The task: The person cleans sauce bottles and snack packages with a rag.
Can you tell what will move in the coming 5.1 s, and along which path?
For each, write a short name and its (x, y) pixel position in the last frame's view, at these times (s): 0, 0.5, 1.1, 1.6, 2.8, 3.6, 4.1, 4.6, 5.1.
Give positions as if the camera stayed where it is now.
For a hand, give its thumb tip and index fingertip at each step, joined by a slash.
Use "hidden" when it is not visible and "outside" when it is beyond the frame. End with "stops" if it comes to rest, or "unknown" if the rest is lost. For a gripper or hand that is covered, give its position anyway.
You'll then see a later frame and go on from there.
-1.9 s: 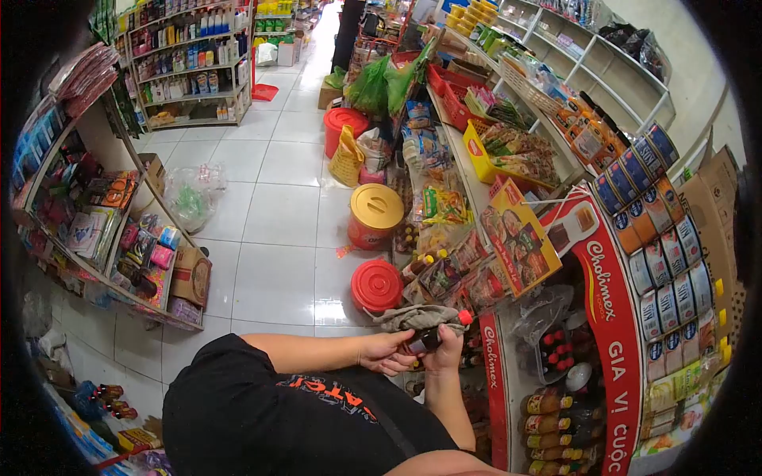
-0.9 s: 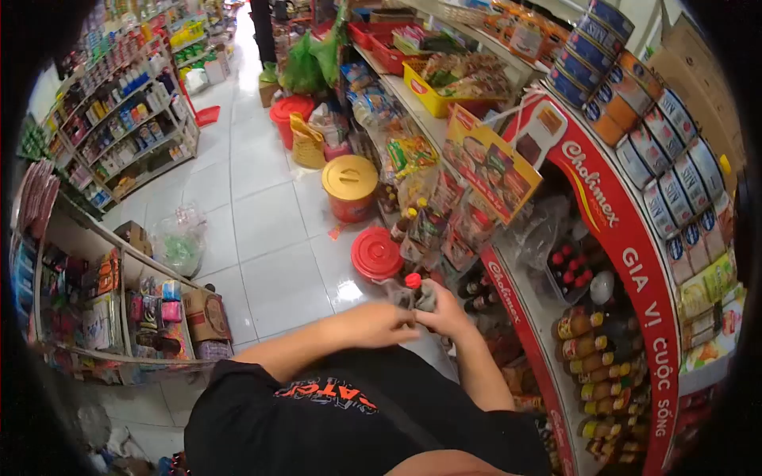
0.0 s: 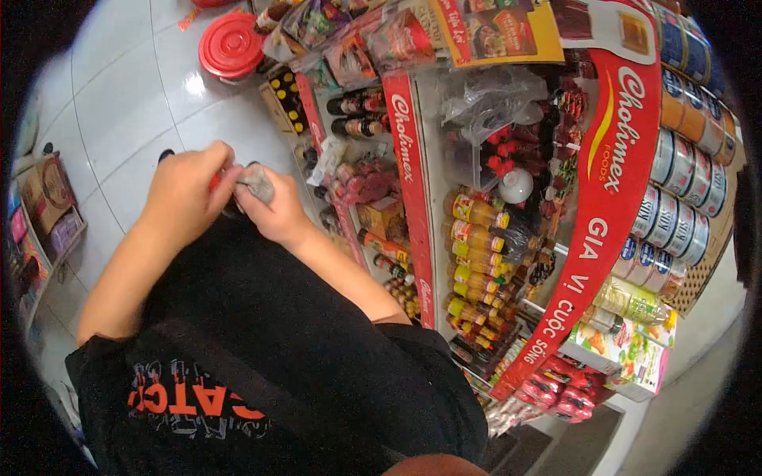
gray cleaning rag: (255, 183) (245, 188) (315, 158) (315, 150) (241, 153) (236, 122) (254, 170) (272, 164) (230, 145)
small dark sauce bottle with red cap: (226, 190) (223, 182) (299, 172) (319, 196) (241, 178) (215, 175) (256, 198) (266, 211) (237, 206)
left hand: (233, 170)/(221, 164) (224, 149)/(216, 154) (302, 141)/(292, 136) (319, 214)/(310, 201) (217, 173)/(221, 174) (215, 155)/(216, 162) (238, 205)/(232, 189) (250, 217)/(249, 167) (223, 168)/(220, 182)
right hand: (234, 191)/(238, 180) (237, 214)/(236, 178) (325, 168)/(321, 168) (332, 140)/(313, 143) (260, 139)/(261, 126) (231, 175)/(226, 153) (254, 150)/(246, 157) (295, 143)/(293, 138) (257, 220)/(267, 188)

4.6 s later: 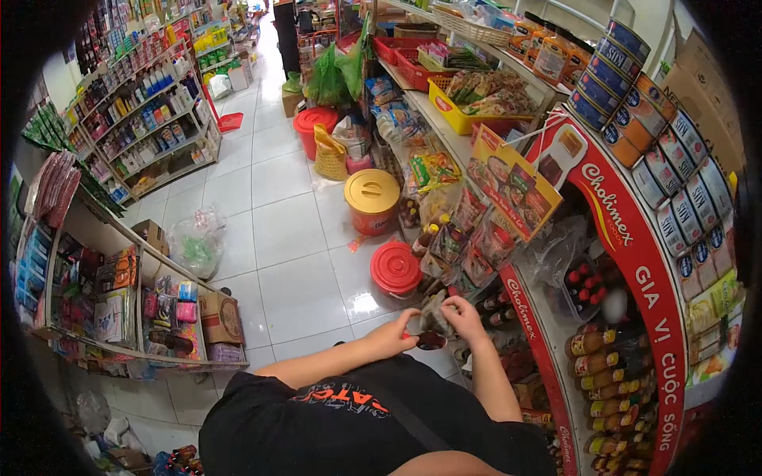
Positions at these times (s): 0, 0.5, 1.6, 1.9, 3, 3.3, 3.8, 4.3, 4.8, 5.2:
gray cleaning rag: (431, 318) (408, 302) (411, 319) (408, 323) (396, 320) (396, 317) (396, 315) (381, 299) (423, 299) (419, 320)
small dark sauce bottle with red cap: (426, 340) (411, 328) (578, 292) (604, 265) hidden hidden hidden hidden hidden hidden
small dark sauce bottle with red cap: hidden hidden hidden hidden hidden hidden hidden (602, 299) (425, 325) (422, 336)
left hand: (416, 341)/(418, 317) (404, 314)/(402, 320) (405, 306)/(405, 319) (404, 318)/(407, 322) (397, 319)/(401, 320) (395, 319)/(399, 321) (396, 318)/(398, 319) (398, 317)/(393, 311) (424, 344)/(424, 312) (422, 351)/(428, 321)
right hand: (444, 308)/(443, 307) (421, 331)/(427, 311) (566, 291)/(583, 283) (609, 264)/(621, 261) (590, 268)/(595, 249) (603, 261)/(616, 245) (602, 270)/(615, 250) (616, 294)/(619, 290) (436, 322)/(438, 313) (425, 323)/(418, 313)

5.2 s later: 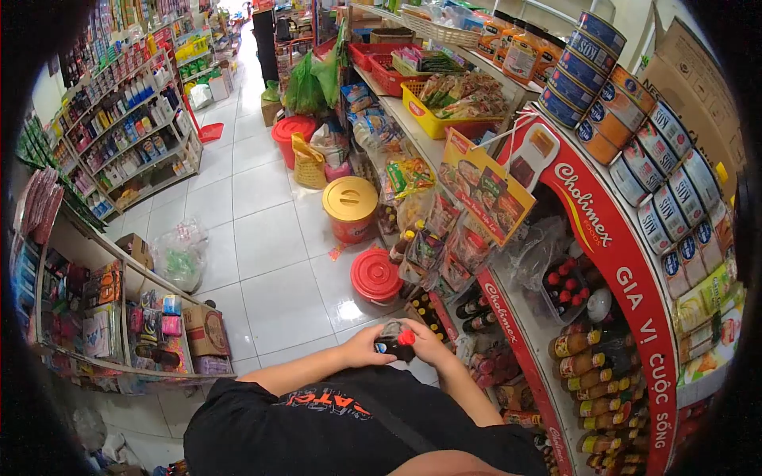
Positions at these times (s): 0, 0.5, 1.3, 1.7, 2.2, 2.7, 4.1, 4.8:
gray cleaning rag: (392, 330) (441, 332) (513, 357) (530, 358) (503, 352) (498, 335) (499, 348) (485, 362)
small dark sauce bottle with red cap: (395, 345) (435, 323) (504, 351) (521, 349) (518, 354) (501, 358) (494, 355) (493, 343)
left hand: (395, 360)/(401, 330) (423, 317)/(435, 311) (497, 335)/(505, 350) (523, 352)/(518, 341) (514, 371)/(522, 346) (507, 377)/(513, 355) (502, 355)/(506, 343) (505, 337)/(508, 330)
right hand: (398, 332)/(391, 322) (448, 349)/(448, 328) (507, 366)/(519, 347) (518, 367)/(537, 350) (497, 357)/(492, 343) (504, 347)/(491, 332) (499, 346)/(489, 336) (498, 346)/(485, 337)

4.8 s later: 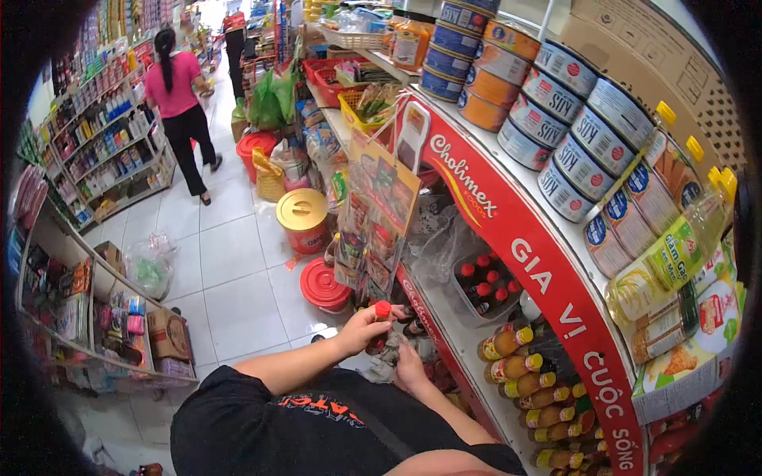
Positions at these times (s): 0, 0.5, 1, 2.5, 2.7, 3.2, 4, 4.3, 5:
gray cleaning rag: (387, 357) (378, 373) (370, 376) (386, 328) (379, 324) (386, 327) (367, 312) (362, 318) (354, 340)
small dark sauce bottle with red cap: (379, 332) (391, 347) (370, 332) (371, 346) (363, 331) (373, 331) (391, 322) (383, 320) (371, 318)
left hand: (392, 327)/(399, 320) (403, 346)/(403, 336) (386, 331)/(384, 327) (373, 322)/(386, 315) (359, 303)/(374, 304) (367, 316)/(360, 301) (377, 347)/(378, 338) (382, 354)/(381, 346) (369, 351)/(362, 339)
right hand: (398, 340)/(388, 331) (402, 333)/(382, 330) (371, 345)/(368, 332) (385, 334)/(392, 308) (386, 338)/(403, 315) (367, 354)/(370, 344) (376, 346)/(381, 329) (375, 346)/(381, 329) (365, 341)/(368, 325)

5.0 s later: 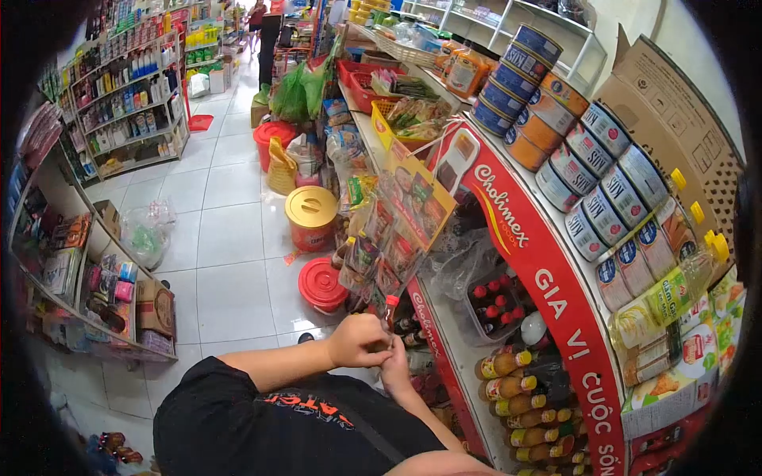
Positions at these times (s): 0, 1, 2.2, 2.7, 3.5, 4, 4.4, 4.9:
gray cleaning rag: (376, 344) (255, 349) (218, 369) (241, 360) (291, 349) (317, 350) (301, 341) (253, 303)
small dark sauce bottle with red cap: (386, 325) (278, 341) (241, 369) (431, 352) (520, 286) hidden hidden hidden
left hand: (390, 356)/(385, 344) (265, 365)/(264, 337) (228, 356)/(232, 345) (247, 339)/(247, 333) (303, 335)/(299, 325) (331, 336)/(326, 327) (315, 325)/(311, 317) (266, 288)/(264, 283)
right hand: (377, 346)/(382, 331) (265, 354)/(274, 338) (242, 376)/(247, 369) (425, 356)/(440, 351) (511, 293)/(536, 280) (509, 302)/(528, 275) (515, 303)/(534, 273) (517, 304)/(538, 286)

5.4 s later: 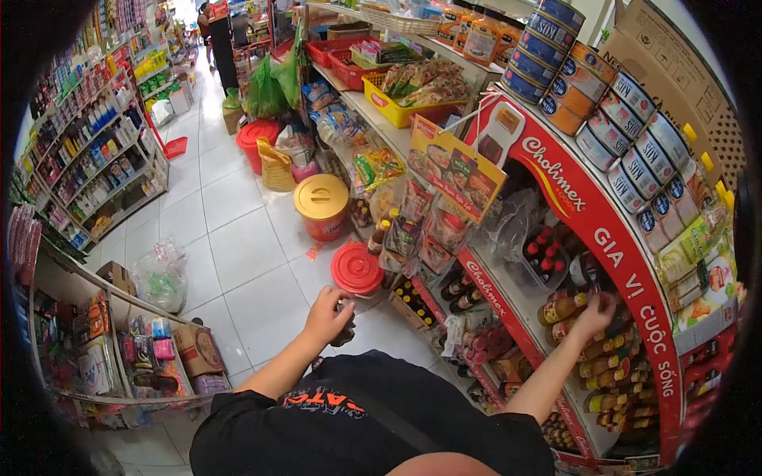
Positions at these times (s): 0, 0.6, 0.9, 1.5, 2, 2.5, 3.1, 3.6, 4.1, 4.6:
gray cleaning rag: (343, 330) (397, 325) (383, 323) (410, 304) (368, 318) (382, 329) (382, 329) (383, 347) (400, 348) (380, 332)
small dark sauce bottle with red cap: (593, 281) (408, 324) (355, 284) (339, 301) (344, 314) hidden hidden (376, 345) (370, 337) (362, 328)
left hand: (351, 307)/(347, 297) (408, 336)/(403, 311) (369, 288)/(364, 281) (351, 305)/(343, 298) (372, 318)/(375, 308) (371, 317)/(383, 313) (378, 333)/(375, 345) (385, 348)/(377, 345) (385, 353)/(385, 343) (370, 337)/(364, 335)
right hand: (600, 293)/(606, 290) (416, 326)/(419, 309) (381, 334)/(389, 320) (420, 300)/(413, 283) (380, 334)/(379, 301) (400, 344)/(391, 315) (394, 339)/(383, 313) (386, 348)/(385, 338) (404, 355)/(388, 351) (394, 341)/(383, 318)

